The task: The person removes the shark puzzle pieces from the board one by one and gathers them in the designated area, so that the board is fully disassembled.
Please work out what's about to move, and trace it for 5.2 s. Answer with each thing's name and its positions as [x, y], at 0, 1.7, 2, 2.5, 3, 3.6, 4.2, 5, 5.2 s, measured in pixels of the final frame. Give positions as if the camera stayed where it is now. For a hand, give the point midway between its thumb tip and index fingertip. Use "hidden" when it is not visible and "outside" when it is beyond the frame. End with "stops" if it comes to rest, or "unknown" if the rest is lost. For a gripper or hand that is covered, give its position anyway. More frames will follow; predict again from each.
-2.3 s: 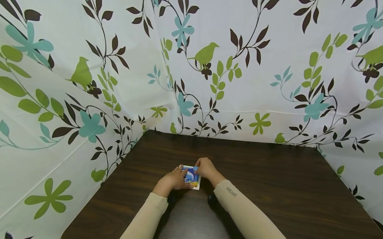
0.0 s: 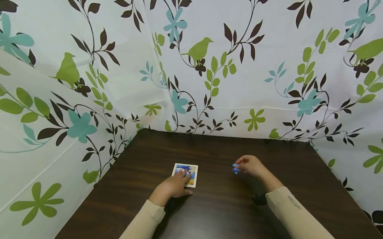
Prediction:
light and dark blue corner puzzle piece: [236, 169] hidden hidden [279, 184] stops

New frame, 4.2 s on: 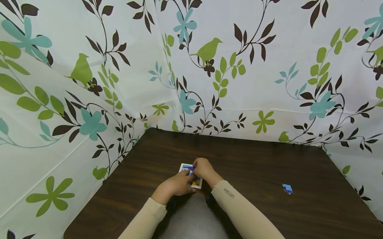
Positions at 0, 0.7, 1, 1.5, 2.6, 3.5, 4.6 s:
dark blue edge puzzle piece: [191, 168] [192, 168] [192, 168] [192, 165] [191, 166] [191, 167] [199, 165]
right hand: [190, 173] [191, 173] [192, 172] [193, 168] [192, 170] [192, 170] [201, 166]

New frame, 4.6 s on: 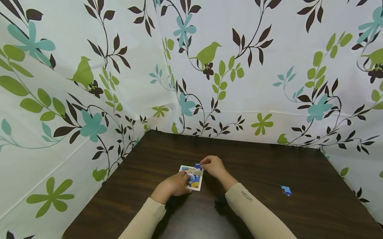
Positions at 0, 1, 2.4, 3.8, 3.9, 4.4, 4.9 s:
dark blue edge puzzle piece: [198, 166] [265, 182] [270, 186] stops
right hand: [200, 167] [270, 184] [275, 186] [191, 172] [190, 172] [185, 173] [185, 172]

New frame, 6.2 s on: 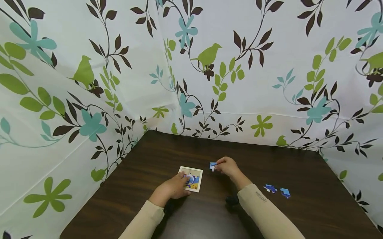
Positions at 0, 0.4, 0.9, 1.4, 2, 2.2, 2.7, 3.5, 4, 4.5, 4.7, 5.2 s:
blue and white corner puzzle piece: [213, 166] [241, 175] [253, 183] stops
right hand: [215, 168] [243, 176] [258, 185] [259, 186] [245, 177] [225, 173] [192, 176] [191, 183] [192, 183] [193, 184] [193, 184] [194, 181]

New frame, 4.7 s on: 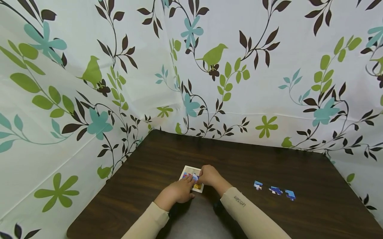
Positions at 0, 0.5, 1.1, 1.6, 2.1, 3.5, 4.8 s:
medium blue side puzzle piece: [197, 178] [198, 177] [233, 177] [289, 203] [292, 206] stops
right hand: [197, 184] [198, 180] [235, 179] [290, 202] [297, 209] unknown

